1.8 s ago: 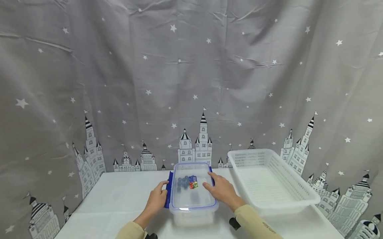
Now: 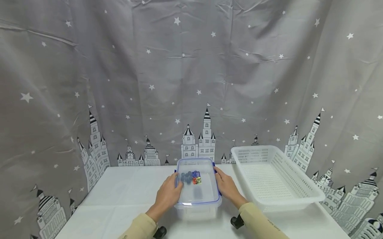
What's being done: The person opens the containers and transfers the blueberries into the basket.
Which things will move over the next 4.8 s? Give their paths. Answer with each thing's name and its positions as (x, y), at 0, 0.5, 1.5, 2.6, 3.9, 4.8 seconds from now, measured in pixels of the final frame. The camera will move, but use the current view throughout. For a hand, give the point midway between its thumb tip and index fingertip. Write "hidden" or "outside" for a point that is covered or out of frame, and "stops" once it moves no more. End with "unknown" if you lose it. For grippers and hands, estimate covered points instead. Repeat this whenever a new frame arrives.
clear plastic lid with blue rim and sticker: (196, 180) (196, 180) (196, 180) (197, 179) (197, 174) (196, 170)
left hand: (172, 176) (172, 176) (171, 177) (173, 179) (173, 174) (170, 169)

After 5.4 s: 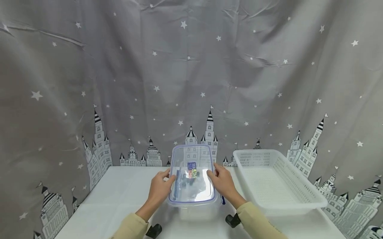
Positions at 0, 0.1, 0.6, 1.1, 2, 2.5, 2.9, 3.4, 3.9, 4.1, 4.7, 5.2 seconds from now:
clear plastic lid with blue rim and sticker: (191, 173) (190, 174) (179, 173) (167, 174) (147, 176) (139, 181) (136, 184) (137, 188) (137, 191) stops
left hand: (165, 171) (164, 171) (153, 171) (141, 172) (119, 176) (111, 180) (109, 183) (110, 186) (110, 190) stops
right hand: (204, 165) (203, 166) (192, 167) (180, 170) (160, 175) (152, 180) (150, 183) (149, 188) (147, 191) (148, 192) stops

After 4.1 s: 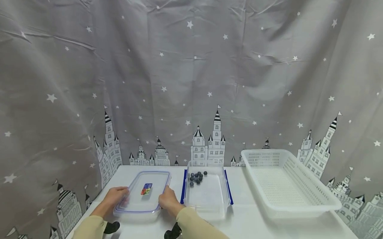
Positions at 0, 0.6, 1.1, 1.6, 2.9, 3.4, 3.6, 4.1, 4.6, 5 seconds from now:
left hand: (120, 189) (120, 190) (118, 189) (118, 187) (154, 176) (162, 178) (166, 178) (175, 180) (181, 181) (181, 183)
right hand: (156, 191) (156, 192) (154, 193) (150, 194) (177, 183) (196, 177) (202, 176) (212, 175) (218, 178) (218, 179)

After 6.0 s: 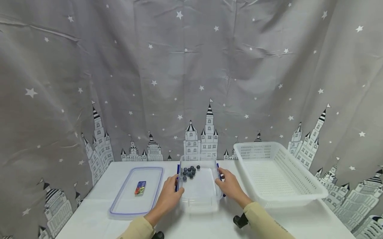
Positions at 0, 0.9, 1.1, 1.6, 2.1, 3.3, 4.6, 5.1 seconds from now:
right hand: (210, 173) (196, 155) (190, 154) (185, 158) (188, 162) (193, 171) stops

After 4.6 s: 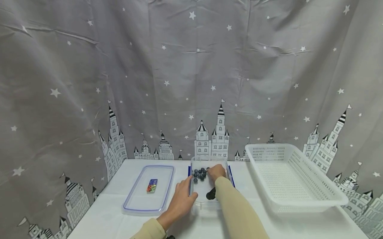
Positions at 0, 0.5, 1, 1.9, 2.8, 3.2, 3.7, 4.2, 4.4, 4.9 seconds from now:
blueberry: (208, 169) (208, 169) (207, 168) (206, 157) (219, 151) (230, 147) (248, 149) (264, 155) (268, 161) (276, 172)
right hand: (204, 171) (205, 171) (203, 169) (199, 158) (213, 152) (224, 149) (241, 150) (257, 156) (261, 161) (271, 173)

